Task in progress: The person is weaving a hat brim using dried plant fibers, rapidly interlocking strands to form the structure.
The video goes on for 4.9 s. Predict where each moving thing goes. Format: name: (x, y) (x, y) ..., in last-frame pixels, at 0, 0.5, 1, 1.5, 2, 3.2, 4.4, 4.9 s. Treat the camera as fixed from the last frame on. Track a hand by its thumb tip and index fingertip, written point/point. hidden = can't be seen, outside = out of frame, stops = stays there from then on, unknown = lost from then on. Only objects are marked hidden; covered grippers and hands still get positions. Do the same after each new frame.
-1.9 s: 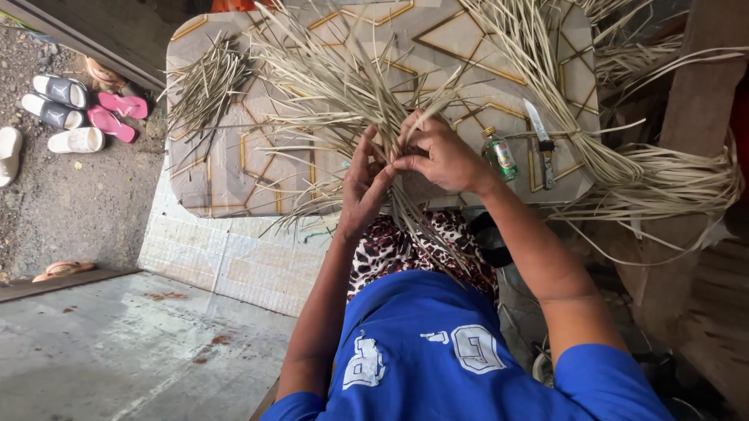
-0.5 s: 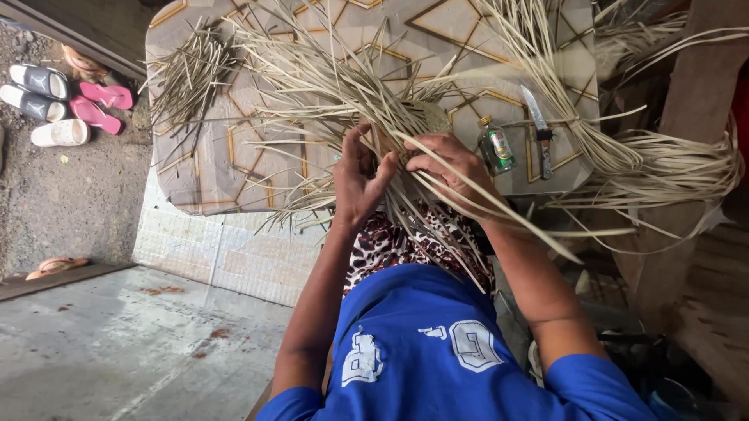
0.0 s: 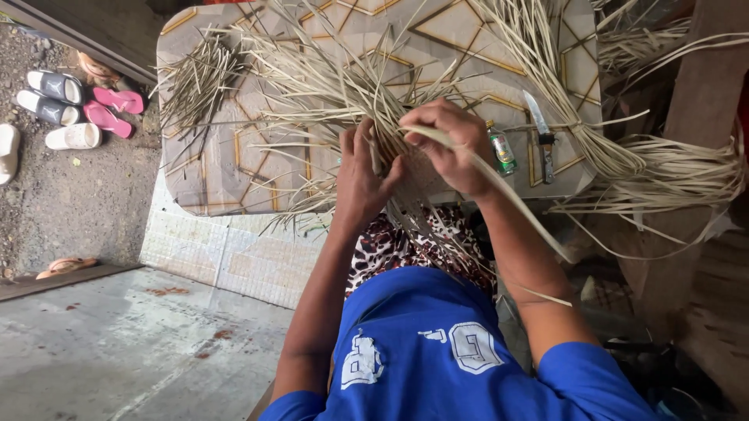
partly woven straw piece with loose fibers: (394, 134) (396, 136) (386, 133) (392, 134) (391, 136) (403, 141) (410, 135) (413, 132)
left hand: (401, 159)/(371, 120) (395, 162)/(398, 120) (394, 160)/(366, 102) (399, 165)/(385, 112) (404, 155)/(386, 113) (405, 158)/(371, 119) (405, 160)/(396, 141) (408, 155)/(404, 138)
right hand: (406, 134)/(405, 129) (404, 146)/(406, 140) (392, 151)/(404, 138) (396, 141)/(396, 137) (403, 136)/(403, 138) (442, 122)/(437, 115) (428, 136)/(431, 125) (431, 132)/(429, 129)

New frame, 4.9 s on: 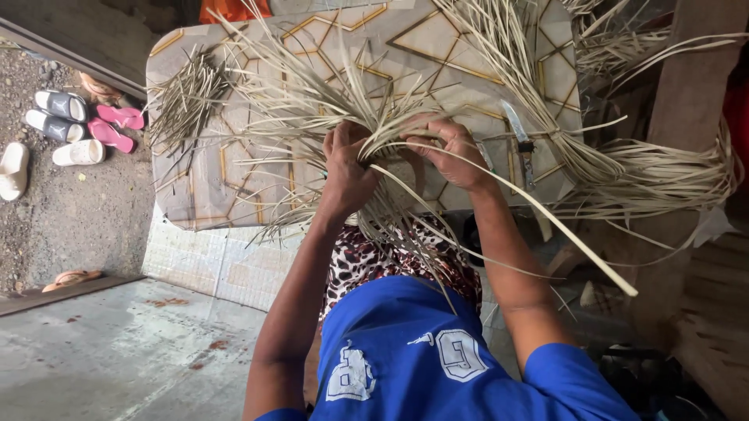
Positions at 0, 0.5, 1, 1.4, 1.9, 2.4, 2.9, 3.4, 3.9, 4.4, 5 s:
left hand: (386, 165)/(382, 148) (382, 167)/(390, 141) (394, 159)/(369, 106) (386, 162)/(375, 139) (387, 163)/(379, 139) (393, 161)/(383, 151) (399, 154)/(392, 141) (399, 149)/(388, 139) (365, 117)/(360, 122) (310, 138)/(321, 164) (358, 163)/(349, 185)
right hand: (404, 142)/(402, 140) (407, 145)/(404, 135) (379, 159)/(382, 148) (379, 151)/(384, 140) (399, 143)/(407, 129) (390, 152)/(392, 139) (392, 144)/(402, 137) (407, 142)/(404, 131) (438, 226)/(429, 236) (394, 140)/(401, 132) (309, 222)/(309, 224)

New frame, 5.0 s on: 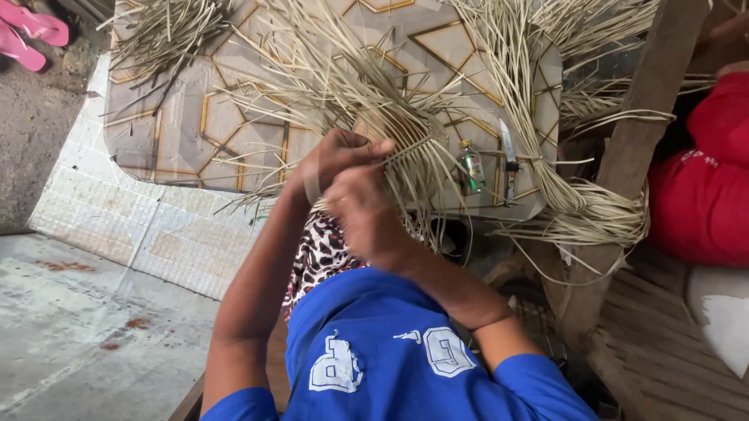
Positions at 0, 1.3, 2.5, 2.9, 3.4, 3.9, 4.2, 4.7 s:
partly woven straw piece with loose fibers: (404, 138) (399, 155) (392, 142) (408, 147) (401, 154) (392, 157) (406, 156) (402, 154)
left hand: (381, 148)/(364, 169) (380, 166)/(370, 173) (369, 173)/(375, 166) (387, 166)/(375, 165) (388, 166)/(359, 140) (386, 183)/(362, 151) (389, 181)/(364, 143) (324, 181)/(316, 186)
right hand: (327, 200)/(326, 203) (552, 80)/(467, 116) (381, 167)/(384, 153) (419, 223)/(417, 221) (455, 164)/(428, 146) (431, 189)/(418, 176) (435, 162)/(463, 135) (381, 168)/(411, 135)

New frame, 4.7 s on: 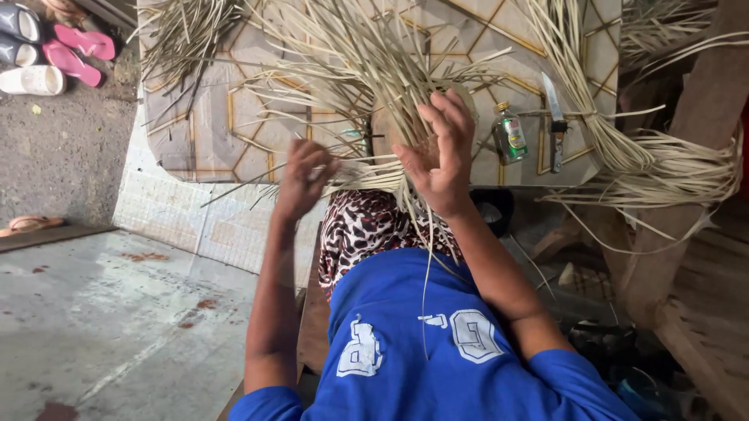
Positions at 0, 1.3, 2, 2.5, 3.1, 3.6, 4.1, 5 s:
left hand: (342, 163)/(335, 170) (418, 151)/(386, 144) (417, 159)/(410, 138) (401, 149)/(380, 115) (404, 150)/(387, 114) (405, 147)/(385, 113) (413, 145)/(386, 113) (422, 146)/(377, 115)
right hand: (391, 146)/(420, 106) (440, 201)/(447, 199) (417, 151)/(410, 122) (392, 142)/(408, 134) (423, 157)/(416, 139) (415, 176)/(413, 162) (418, 154)/(420, 150) (415, 143)/(418, 99)

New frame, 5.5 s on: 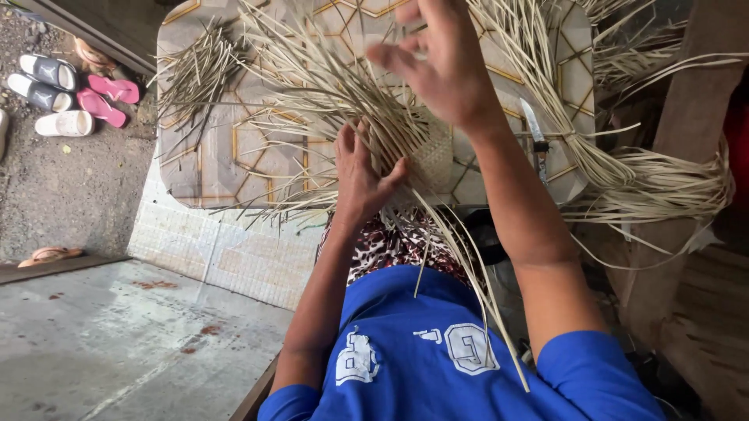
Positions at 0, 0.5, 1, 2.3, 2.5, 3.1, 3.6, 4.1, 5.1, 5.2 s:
partly woven straw piece with loose fibers: (406, 143) (408, 144) (410, 144) (401, 149) (404, 150) (408, 147) (400, 144) (406, 145) (387, 148) (388, 154)
left hand: (406, 165)/(368, 113) (403, 167)/(364, 112) (401, 169)/(404, 145) (411, 154)/(401, 136) (411, 158)/(401, 136) (409, 165)/(404, 151) (420, 163)/(419, 142) (422, 168)/(419, 140) (344, 159)/(348, 179) (362, 185)/(363, 191)
right hand: (371, 51)/outside (432, 138)/(431, 139) (425, 140)/(422, 134) (411, 163)/(413, 152) (420, 160)/(414, 157) (440, 155)/(429, 147) (437, 136)/(425, 132) (439, 156)/(435, 146) (385, 142)/(381, 136) (351, 112)/(350, 114)

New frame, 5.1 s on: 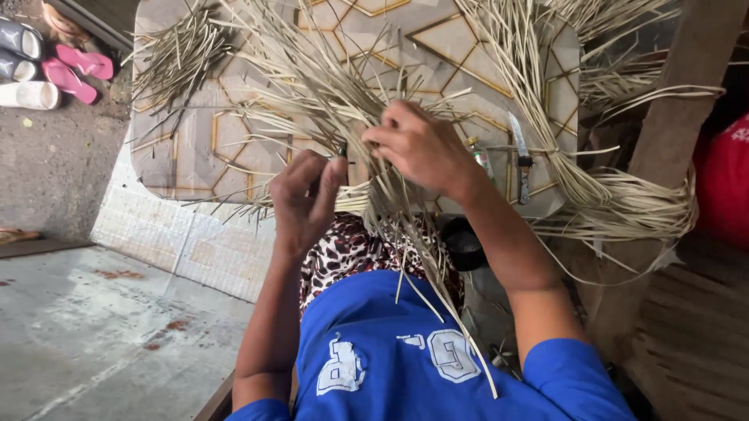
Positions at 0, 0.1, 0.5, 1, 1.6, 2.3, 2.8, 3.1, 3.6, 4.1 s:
partly woven straw piece with loose fibers: (386, 152) (387, 157) (398, 145) (407, 141) (402, 144) (403, 143) (404, 143) (399, 146) stops
left hand: (339, 159)/(341, 180) (359, 188)/(358, 194) (404, 156)/(383, 141) (414, 159)/(399, 152) (419, 171)/(359, 124) (417, 157)/(399, 145) (413, 149)/(392, 126) (415, 155)/(407, 148) (409, 159)/(391, 142) (415, 159)/(398, 141)
right hand: (379, 145)/(376, 139) (347, 112)/(346, 114) (383, 52)/(375, 44) (441, 141)/(434, 140) (417, 171)/(428, 164) (417, 167)/(423, 161) (413, 159)/(416, 144) (415, 150)/(412, 139) (414, 159)/(419, 150) (409, 134)/(405, 135)

